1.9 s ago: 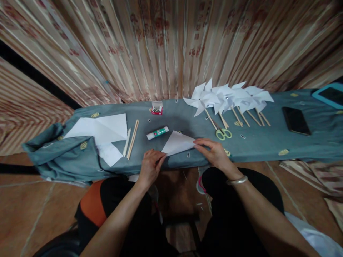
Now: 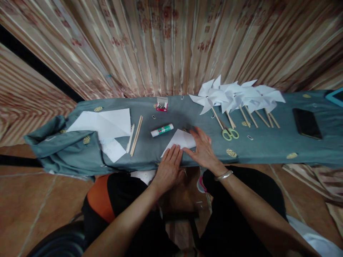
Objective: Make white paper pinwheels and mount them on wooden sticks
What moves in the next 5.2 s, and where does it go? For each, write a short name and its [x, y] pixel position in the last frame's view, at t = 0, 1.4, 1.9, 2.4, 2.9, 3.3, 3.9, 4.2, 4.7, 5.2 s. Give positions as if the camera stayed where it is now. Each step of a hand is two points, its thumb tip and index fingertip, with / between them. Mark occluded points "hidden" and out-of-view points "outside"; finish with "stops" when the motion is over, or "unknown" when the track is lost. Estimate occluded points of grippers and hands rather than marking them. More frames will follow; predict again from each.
white square paper sheet: [180, 141] [179, 140] [182, 139] [180, 139] [181, 140] [185, 142] [187, 149] [185, 147] stops
green and white glue stick: [162, 130] [151, 125] stops
left hand: [182, 168]/[183, 150] [149, 133]/[149, 125] [177, 157]/[181, 149] [169, 152]/[166, 140] [169, 155]/[173, 146] [178, 162]/[184, 154] [172, 149]/[182, 142] [168, 147]/[175, 146] [169, 154]/[174, 153] [171, 159]/[177, 155]
right hand: [185, 147]/[189, 131] [201, 141]/[195, 137] [199, 141]/[195, 135] [204, 140]/[196, 133] [197, 145]/[191, 133] [201, 150]/[193, 142] [206, 143]/[201, 142] [210, 144]/[200, 142] [202, 158]/[192, 148] [199, 152]/[194, 153]

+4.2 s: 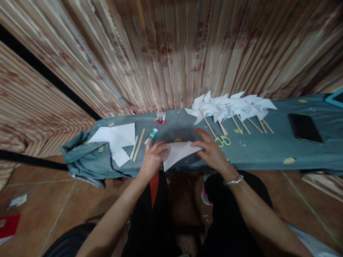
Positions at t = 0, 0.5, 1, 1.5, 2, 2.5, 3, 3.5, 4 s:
left hand: [164, 153]/[170, 153] [165, 160]/[170, 159] [167, 165]/[173, 161] [164, 155]/[166, 150] [181, 169]/[181, 154] stops
right hand: [199, 150]/[190, 148] [192, 162]/[183, 154] [191, 158]/[187, 159] [189, 150]/[190, 152] [189, 150]/[191, 153] [189, 150]/[191, 153] [189, 149]/[191, 153] [189, 150]/[191, 153] [191, 152]/[195, 154]

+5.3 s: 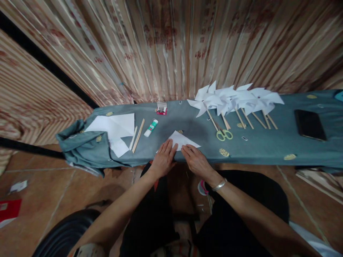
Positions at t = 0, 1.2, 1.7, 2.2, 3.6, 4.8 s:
left hand: [174, 162]/[177, 145] [175, 160]/[178, 142] [168, 161]/[171, 141] [169, 160]/[171, 139] [154, 163]/[156, 149] [160, 170]/[160, 154]
right hand: [187, 157]/[179, 149] [187, 157]/[179, 149] [186, 157]/[179, 149] [186, 156]/[179, 149] [186, 157]/[180, 150] [201, 153]/[197, 147]

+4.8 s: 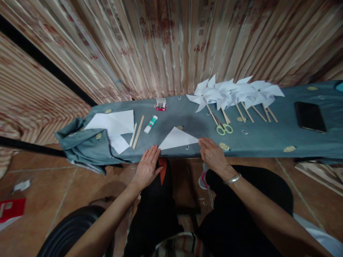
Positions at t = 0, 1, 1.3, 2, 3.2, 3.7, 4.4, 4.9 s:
white square paper sheet: [177, 139] [173, 140] [175, 139] [172, 133] [176, 166] [173, 145] [156, 122] [167, 124]
scissors with light green handles: [222, 126] [222, 126] [222, 126] [222, 126] [220, 126] [227, 126] [182, 136] [200, 135]
left hand: [161, 166]/[161, 149] [161, 166]/[161, 150] [162, 166]/[161, 149] [156, 139]/[164, 141] [162, 160]/[161, 158] [169, 161]/[167, 158] [165, 140]/[162, 139] [178, 141]/[175, 140]
right hand: [202, 148]/[197, 142] [177, 129]/[175, 129] [179, 127]/[176, 128] [177, 142]/[177, 144] [220, 130]/[220, 129] [226, 132]/[226, 131] [177, 137]/[181, 130] [191, 137]/[196, 129]

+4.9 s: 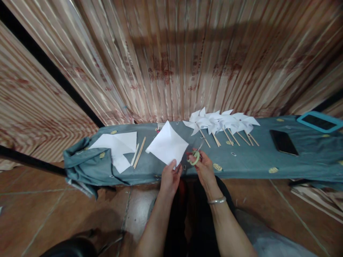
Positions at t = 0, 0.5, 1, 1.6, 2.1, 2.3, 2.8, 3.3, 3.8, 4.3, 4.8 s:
white square paper sheet: [168, 145] [180, 145] [171, 136] [166, 128] [170, 129] [170, 129] [171, 130] [171, 130] [172, 131] [173, 133] [175, 134]
scissors with light green handles: [196, 156] [198, 154] [196, 154] [184, 168] [185, 166] stops
left hand: [178, 160]/[174, 159] [184, 159]/[183, 158] [181, 147]/[174, 142] [173, 137]/[169, 133] [176, 139]/[173, 137] [176, 140]/[174, 138] [177, 141]/[174, 139] stops
right hand: [188, 157]/[192, 150] [190, 155]/[195, 150] [190, 155]/[191, 150] [179, 171]/[177, 166] [181, 169]/[179, 165] stops

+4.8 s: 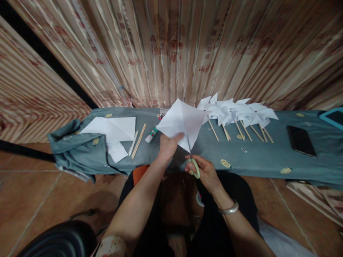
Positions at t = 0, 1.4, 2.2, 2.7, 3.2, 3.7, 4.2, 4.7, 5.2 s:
white square paper sheet: [182, 124] [189, 127] [189, 128] [190, 129] [189, 130] [174, 122] [193, 149] [200, 154] [203, 143]
scissors with light green handles: [192, 161] [195, 158] [196, 159] [196, 159] [196, 158] [195, 166] [222, 148] [228, 147] [230, 145]
left hand: [184, 134]/[181, 131] [189, 138]/[185, 136] [190, 139]/[186, 137] [190, 139]/[186, 137] [190, 139]/[186, 137] [178, 134]/[174, 130] [183, 152]/[182, 148] [186, 151]/[185, 150] [194, 148]/[190, 143]
right hand: [187, 164]/[185, 159] [189, 162]/[188, 160] [189, 162]/[189, 160] [189, 162]/[189, 161] [189, 162]/[191, 162] [191, 171]/[189, 167] [218, 146]/[213, 144] [217, 145]/[220, 144] [220, 141]/[224, 143]

